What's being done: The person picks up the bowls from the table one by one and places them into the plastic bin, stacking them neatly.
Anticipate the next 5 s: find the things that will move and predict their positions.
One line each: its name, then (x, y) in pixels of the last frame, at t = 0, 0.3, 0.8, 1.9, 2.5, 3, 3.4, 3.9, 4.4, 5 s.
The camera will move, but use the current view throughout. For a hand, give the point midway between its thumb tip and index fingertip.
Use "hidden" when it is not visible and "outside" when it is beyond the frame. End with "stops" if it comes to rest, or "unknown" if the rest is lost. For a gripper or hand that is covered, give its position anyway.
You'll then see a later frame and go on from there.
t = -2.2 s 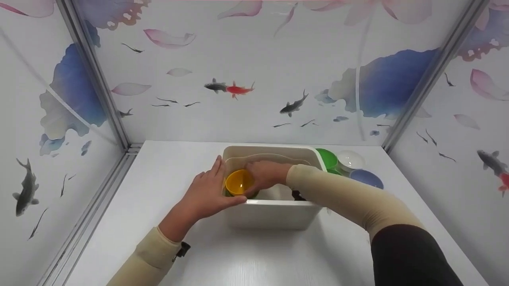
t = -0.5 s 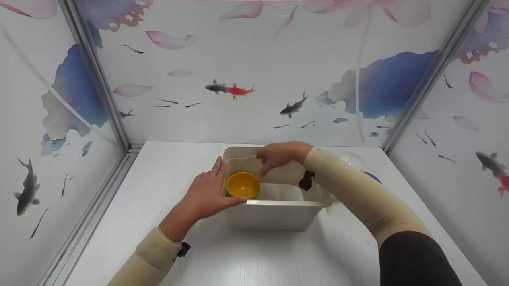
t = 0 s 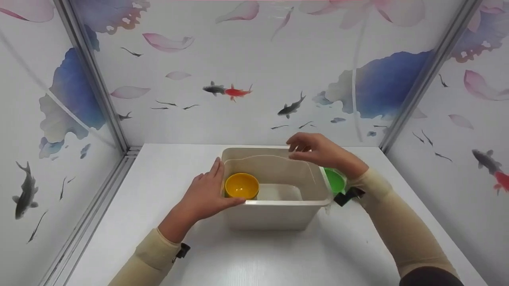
right hand: (291, 154) (318, 159) (349, 173) (367, 178) (373, 184) (371, 184) stops

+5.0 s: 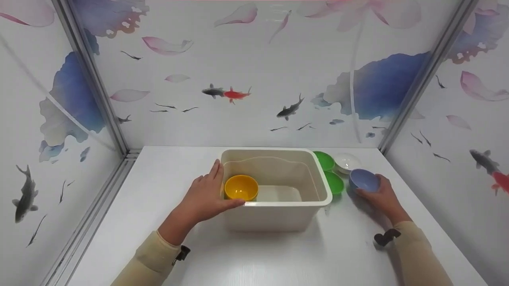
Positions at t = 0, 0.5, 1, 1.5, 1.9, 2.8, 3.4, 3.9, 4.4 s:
blue bowl: (364, 182) (367, 180) (359, 172) (351, 160) (345, 157) (328, 154) (315, 154) (300, 155) (284, 157)
right hand: (369, 182) (372, 181) (363, 172) (356, 161) (349, 156) (332, 154) (320, 155) (305, 157) (290, 159)

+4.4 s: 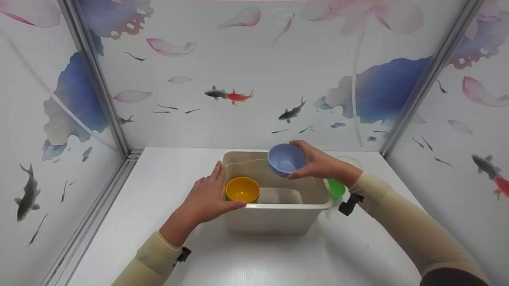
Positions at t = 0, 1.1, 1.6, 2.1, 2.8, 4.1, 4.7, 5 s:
blue bowl: (286, 160) (267, 157) (258, 157) (252, 162) (244, 173) (242, 184) stops
right hand: (292, 161) (272, 157) (263, 158) (258, 163) (248, 174) (246, 182) (248, 187) (248, 188)

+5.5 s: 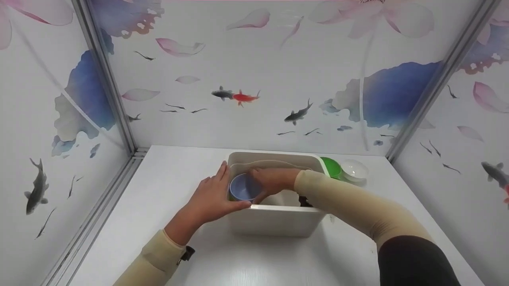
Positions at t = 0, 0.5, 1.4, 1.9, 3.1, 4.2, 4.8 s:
right hand: (252, 188) (259, 188) (298, 162) (329, 163) (342, 185) (340, 189) (339, 189)

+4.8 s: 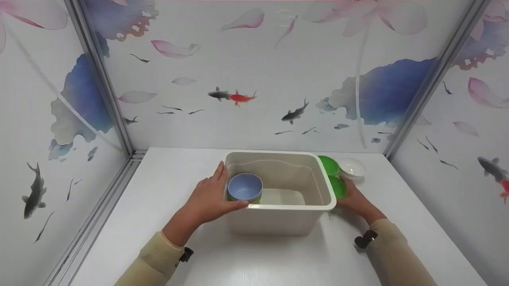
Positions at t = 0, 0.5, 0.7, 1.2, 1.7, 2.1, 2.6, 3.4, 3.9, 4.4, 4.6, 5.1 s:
green bowl: (336, 188) (335, 188) (335, 188) (335, 188) (339, 186) (341, 182) (346, 174) (349, 165) (344, 162) (333, 158) (328, 157) (309, 157)
right hand: (337, 187) (335, 186) (335, 187) (336, 186) (340, 185) (344, 181) (350, 174) (353, 166) (347, 163) (336, 159) (331, 158) (314, 158)

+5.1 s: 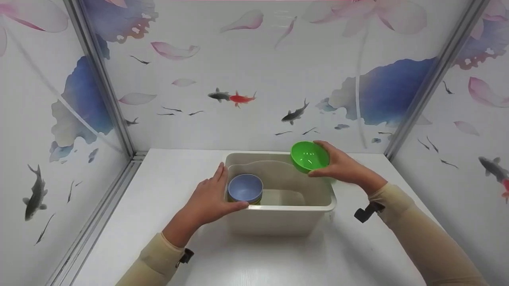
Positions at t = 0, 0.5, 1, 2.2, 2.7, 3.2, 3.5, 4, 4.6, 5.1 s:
green bowl: (309, 157) (295, 159) (285, 157) (256, 160) (251, 165) (247, 170) (245, 174) (244, 181) (243, 184) (243, 185)
right hand: (314, 159) (300, 161) (291, 159) (263, 163) (257, 166) (254, 173) (252, 177) (252, 184) stops

